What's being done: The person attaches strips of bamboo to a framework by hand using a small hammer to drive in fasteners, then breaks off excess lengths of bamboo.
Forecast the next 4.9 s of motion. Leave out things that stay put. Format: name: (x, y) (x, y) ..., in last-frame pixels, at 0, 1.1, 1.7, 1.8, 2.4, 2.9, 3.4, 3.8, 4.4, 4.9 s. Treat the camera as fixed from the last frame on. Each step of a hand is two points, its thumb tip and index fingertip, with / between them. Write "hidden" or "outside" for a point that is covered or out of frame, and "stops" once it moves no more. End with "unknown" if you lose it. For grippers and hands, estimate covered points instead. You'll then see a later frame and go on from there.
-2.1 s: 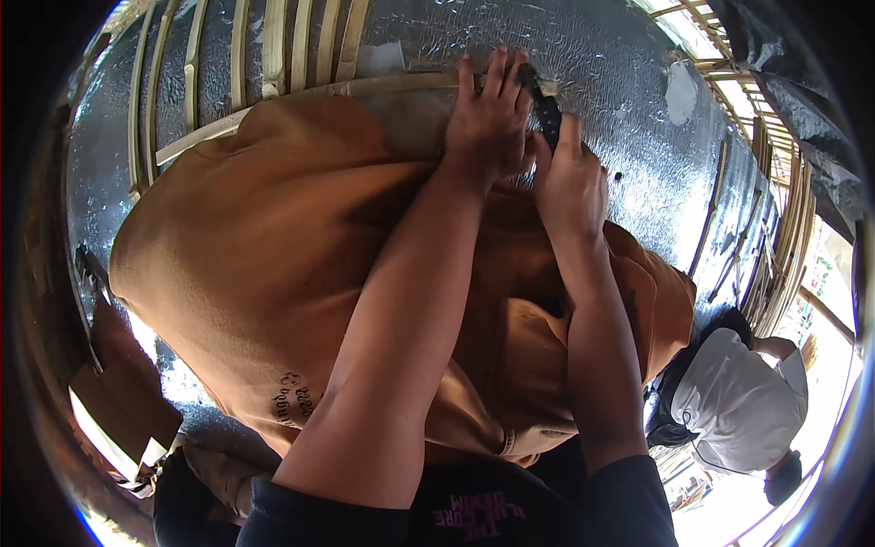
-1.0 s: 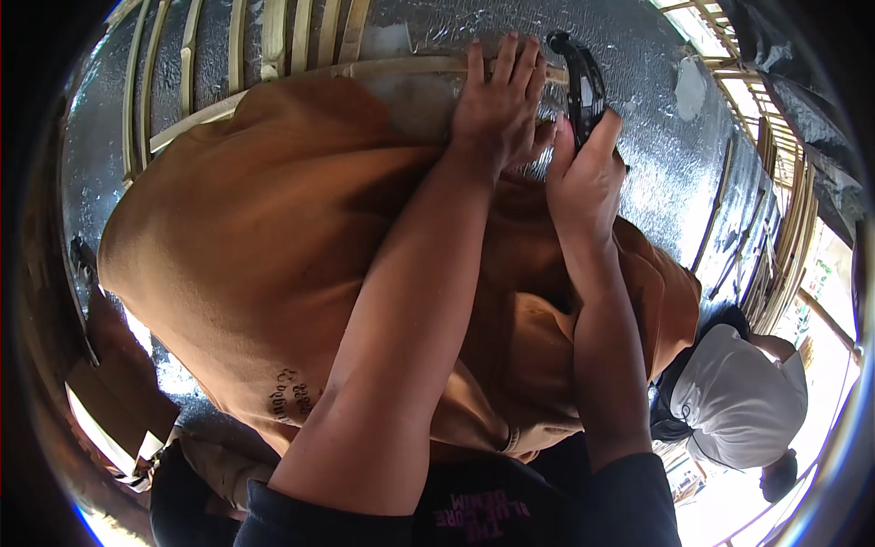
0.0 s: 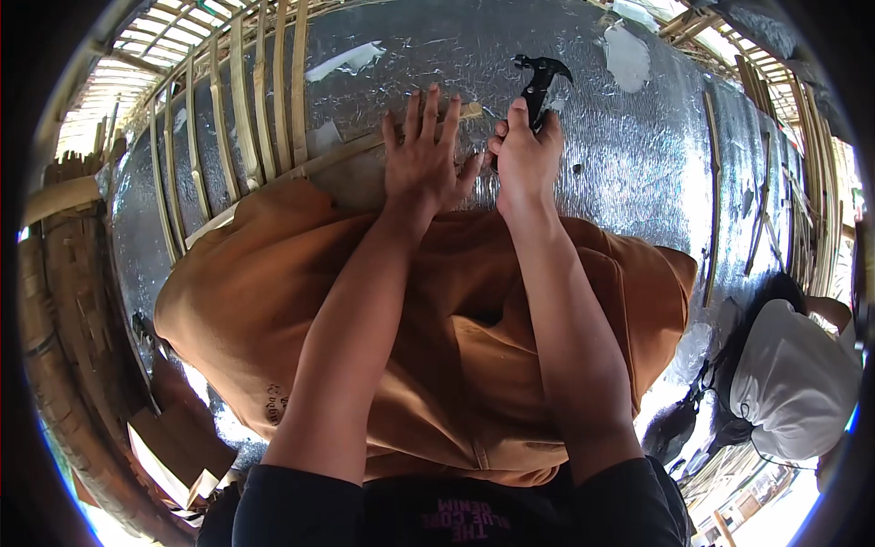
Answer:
small black claw hammer: (535, 98) (527, 92) (526, 93) (526, 94) (525, 94) (522, 92) (520, 93) (516, 93) (511, 95) (475, 120)
right hand: (516, 98)/(515, 109) (505, 97)/(501, 107) (504, 95)/(507, 107) (503, 96)/(506, 108) (503, 95)/(505, 107) (501, 100)/(500, 107) (500, 101)/(499, 109) (496, 101)/(498, 112) (490, 106)/(500, 114) (470, 143)/(488, 130)

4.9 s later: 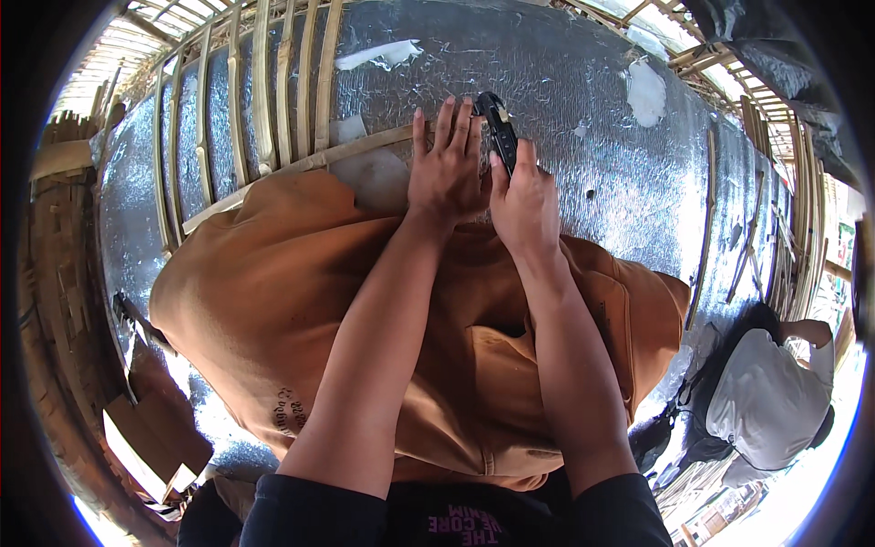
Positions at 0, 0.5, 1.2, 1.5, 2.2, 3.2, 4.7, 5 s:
small black claw hammer: (503, 137) (495, 143) (496, 145) (509, 135) (518, 127) (506, 135) (528, 131) (506, 137)
right hand: (495, 159)/(513, 148) (490, 166)/(510, 151) (491, 172)/(511, 159) (493, 161)/(519, 148) (494, 157)/(515, 144) (501, 164)/(521, 149) (511, 146)/(530, 137) (498, 157)/(516, 142)

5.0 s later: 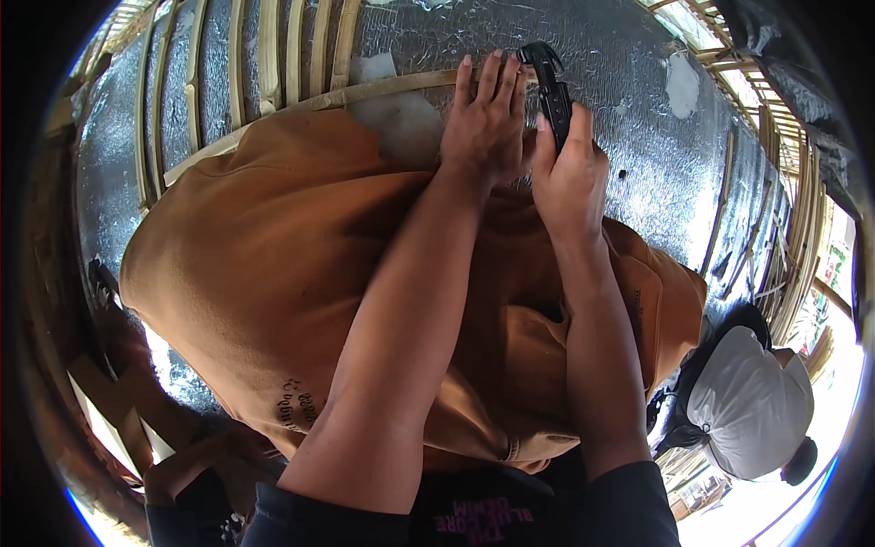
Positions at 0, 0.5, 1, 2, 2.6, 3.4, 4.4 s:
small black claw hammer: (555, 100) (567, 93) (592, 85) (573, 90) (583, 86) (575, 83) (570, 84)
left hand: (525, 120)/(517, 70) (527, 114)/(521, 65) (525, 121)/(521, 62) (524, 111)/(517, 63) (523, 122)/(519, 63) (508, 125)/(500, 51) (505, 126)/(516, 58)
right hand: (543, 120)/(564, 107) (542, 114)/(567, 107) (565, 103)/(591, 99) (546, 114)/(575, 107) (557, 98)/(580, 96) (558, 82)/(562, 96) (551, 86)/(557, 96)

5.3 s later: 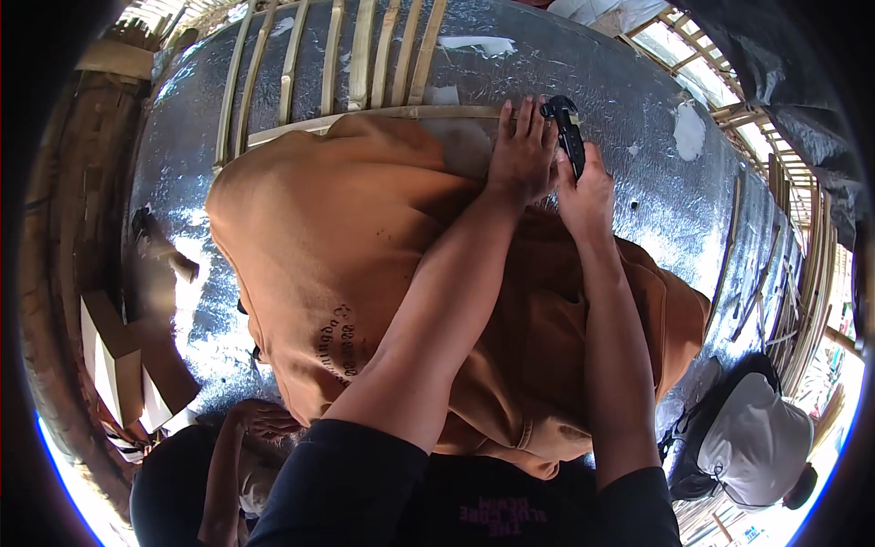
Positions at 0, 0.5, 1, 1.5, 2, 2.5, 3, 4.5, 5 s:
small black claw hammer: (573, 139) (568, 140) (574, 138) (576, 138) (578, 137) (576, 140) (576, 144) (602, 149) (592, 153)
right hand: (563, 153)/(575, 148) (558, 149)/(571, 148) (564, 150)/(577, 149) (567, 150)/(580, 147) (569, 153)/(584, 145) (569, 154)/(584, 146) (570, 157)/(585, 152) (588, 156)/(601, 159) (582, 160)/(592, 166)

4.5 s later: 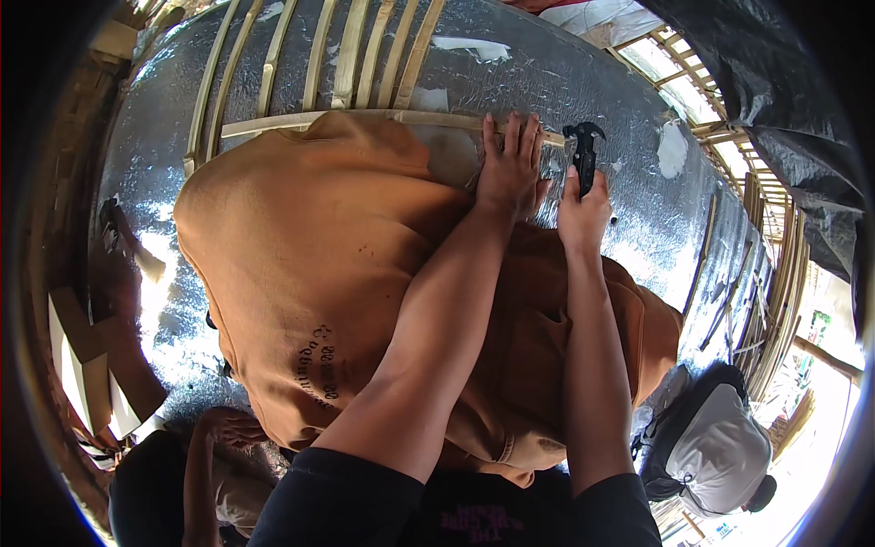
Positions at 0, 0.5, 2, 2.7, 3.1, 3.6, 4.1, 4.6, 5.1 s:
small black claw hammer: (585, 163) (574, 166) (598, 153) (601, 152) (596, 150) (563, 158) stops
left hand: (545, 181)/(538, 128) (544, 181)/(537, 128) (543, 178)/(557, 141) (543, 178)/(547, 132) (547, 177)/(541, 124) (542, 179)/(535, 133) stops
right hand: (571, 169)/(583, 172) (564, 172)/(573, 179) (586, 155)/(580, 165) (588, 152)/(584, 160) (581, 156)/(581, 163) (556, 176)/(570, 165) stops

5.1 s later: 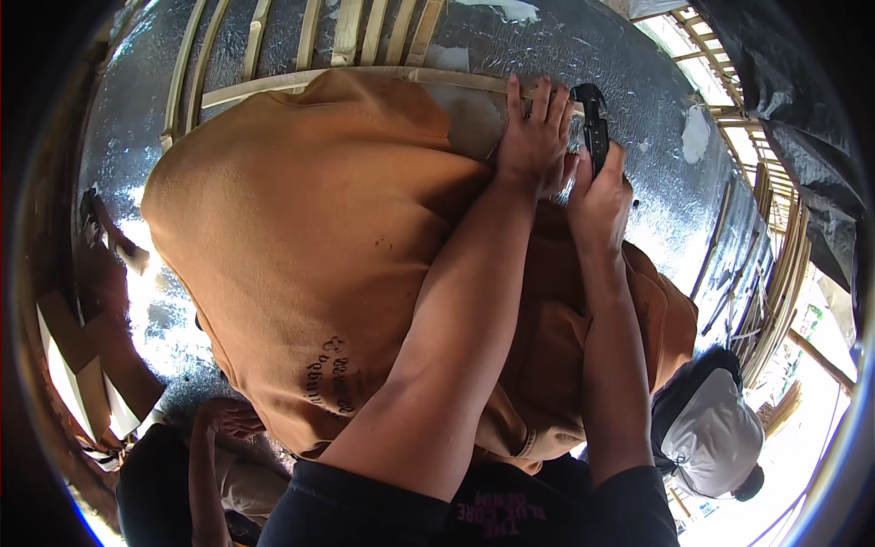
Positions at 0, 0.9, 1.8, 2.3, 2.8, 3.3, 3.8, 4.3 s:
small black claw hammer: (596, 133) (591, 136) (595, 135) (592, 132) (643, 117) (628, 143) (614, 123) (617, 127)
right hand: (585, 151)/(604, 141) (578, 150)/(600, 147) (588, 149)/(606, 150) (587, 147)/(603, 147) (626, 126)/(629, 134) (628, 134)/(618, 141) (606, 118)/(596, 127) (612, 120)/(605, 131)

